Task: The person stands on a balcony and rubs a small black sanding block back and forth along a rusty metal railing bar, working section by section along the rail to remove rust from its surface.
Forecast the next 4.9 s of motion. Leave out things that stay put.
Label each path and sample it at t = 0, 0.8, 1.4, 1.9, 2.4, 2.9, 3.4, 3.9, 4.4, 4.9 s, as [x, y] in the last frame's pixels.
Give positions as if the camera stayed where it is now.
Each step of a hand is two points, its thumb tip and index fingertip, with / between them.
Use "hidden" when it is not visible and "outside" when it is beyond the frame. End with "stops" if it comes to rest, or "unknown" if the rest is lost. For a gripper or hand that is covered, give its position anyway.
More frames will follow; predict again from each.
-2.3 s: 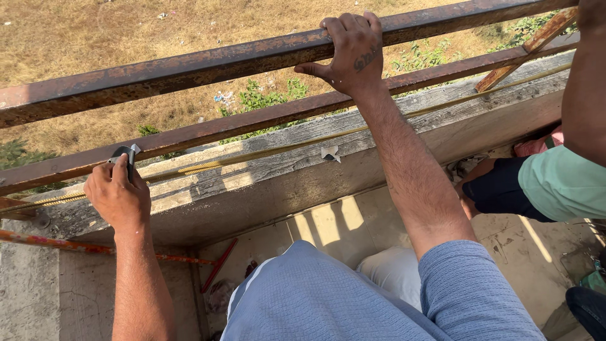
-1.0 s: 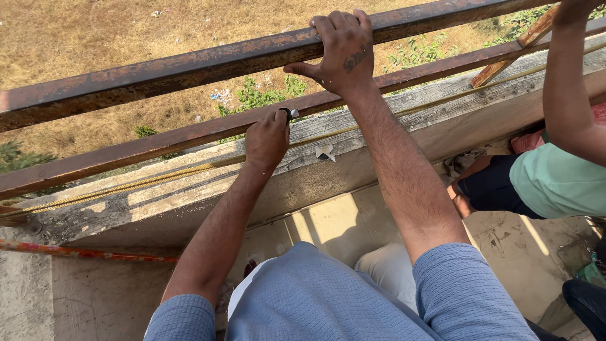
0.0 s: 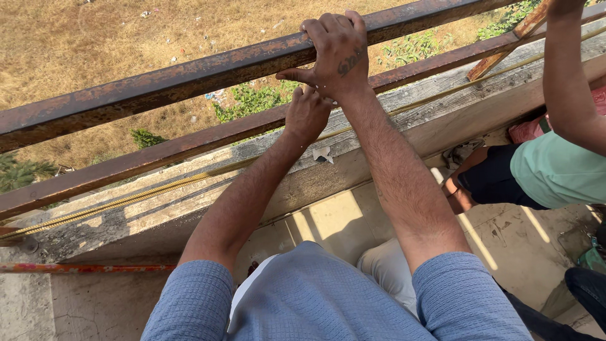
small black sanding block: hidden [197, 139] [133, 143] [138, 123] [185, 107] [242, 90] [134, 125] outside [86, 98] [200, 65]
left hand: [326, 104]/[329, 101] [198, 152]/[195, 135] [145, 140]/[149, 132] [119, 101]/[138, 101] [170, 87]/[187, 92] [231, 70]/[242, 77] [123, 113]/[136, 114] outside [90, 125]/[83, 104] [195, 81]/[188, 64]
right hand: [280, 78]/[308, 27] [289, 75]/[318, 29] [292, 69]/[320, 25] [289, 71]/[318, 25] [287, 72]/[317, 25] [286, 75]/[320, 33] [285, 74]/[317, 31] [282, 73]/[318, 30] stops

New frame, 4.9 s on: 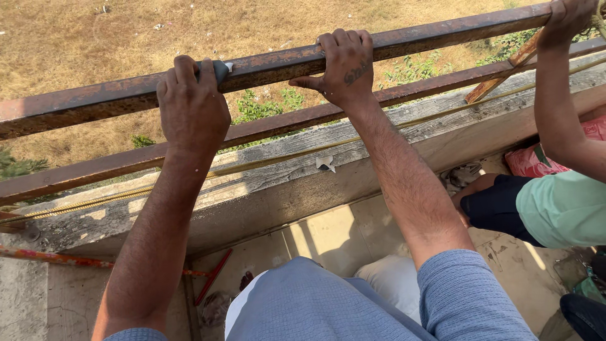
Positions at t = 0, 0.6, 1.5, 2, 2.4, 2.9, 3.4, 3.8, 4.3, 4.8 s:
small black sanding block: [215, 72] [254, 67] [282, 60] [326, 56] [318, 53] [302, 55] [271, 69] [232, 70] [185, 72] [150, 78]
left hand: [210, 86]/[204, 70] [248, 89]/[236, 64] [280, 85]/[264, 60] [315, 62]/[314, 58] [314, 65]/[312, 47] [306, 66]/[303, 51] [273, 77]/[262, 64] [125, 46]/[120, 55] [136, 45]/[128, 85] [133, 57]/[127, 71]
right hand: [288, 85]/[325, 49] [288, 85]/[324, 48] [289, 88]/[325, 49] [304, 77]/[317, 26] [307, 71]/[318, 34] [298, 70]/[302, 41] [257, 75]/[266, 45] [216, 88]/[232, 47] [167, 89]/[183, 43] [146, 99]/[151, 61]

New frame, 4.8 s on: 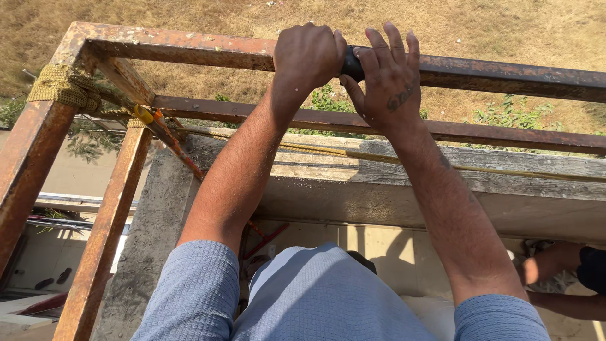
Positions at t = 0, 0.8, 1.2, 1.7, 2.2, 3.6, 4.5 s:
small black sanding block: [353, 63] [352, 59] [387, 62] [413, 70] [361, 68] [424, 71] [383, 64]
left hand: [336, 42]/[323, 51] [330, 32]/[313, 49] [328, 26]/[307, 51] [325, 28]/[308, 55] [328, 28]/[308, 51] [330, 29]/[311, 54] [325, 30]/[307, 54]
right hand: [340, 79]/[362, 51] [356, 67]/[359, 51] [386, 72]/[392, 57] [405, 84]/[425, 55] [361, 77]/[365, 50] [414, 91]/[431, 58] [376, 85]/[384, 52]

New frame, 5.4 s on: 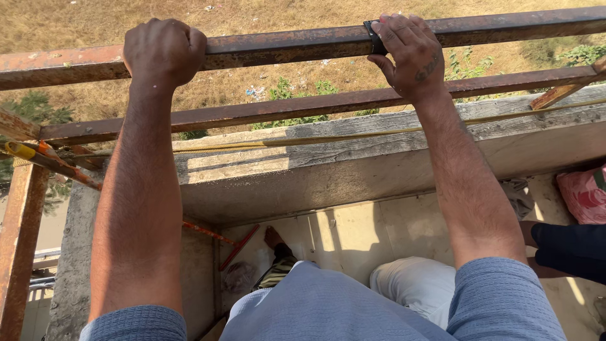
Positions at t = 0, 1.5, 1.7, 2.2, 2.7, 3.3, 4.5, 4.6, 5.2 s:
small black sanding block: [376, 37] [352, 39] [318, 43] [258, 49] [217, 57] [260, 47] [335, 39] [336, 38] [333, 35]
right hand: [370, 59]/[379, 25] [348, 46]/[353, 21] [315, 48]/[319, 24] [255, 54]/[255, 30] [223, 59]/[211, 29] [269, 67]/[262, 31] [333, 45]/[337, 20] [334, 44]/[338, 20] [330, 40]/[333, 18]

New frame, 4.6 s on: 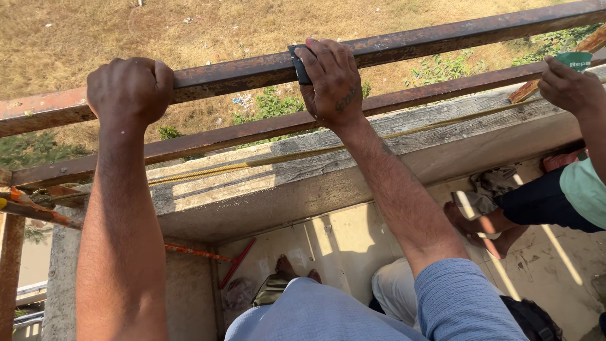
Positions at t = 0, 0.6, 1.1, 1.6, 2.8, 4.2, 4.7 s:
small black sanding block: [301, 63] [298, 61] [294, 62] [310, 60] [382, 47] [276, 68] [353, 55]
right hand: [300, 70]/[301, 47] [295, 66]/[296, 45] [294, 64]/[293, 47] [310, 66]/[309, 48] [382, 52]/[383, 34] [275, 73]/[269, 53] [351, 58]/[351, 41]

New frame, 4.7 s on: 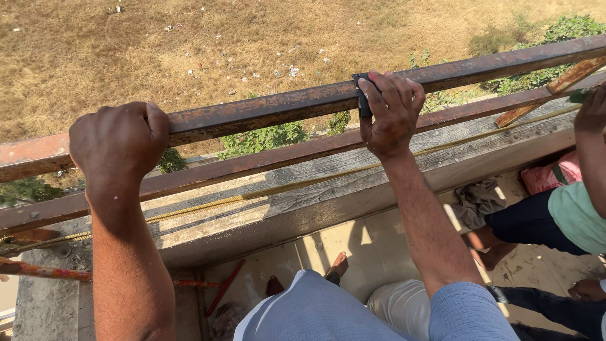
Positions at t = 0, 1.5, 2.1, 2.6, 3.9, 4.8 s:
small black sanding block: [365, 95] [391, 91] [275, 111] [244, 116] [252, 118] [313, 105]
right hand: [362, 98]/[363, 80] [397, 101]/[392, 77] [280, 122]/[275, 104] [254, 129]/[245, 110] [245, 131]/[256, 110] [306, 115]/[314, 93]

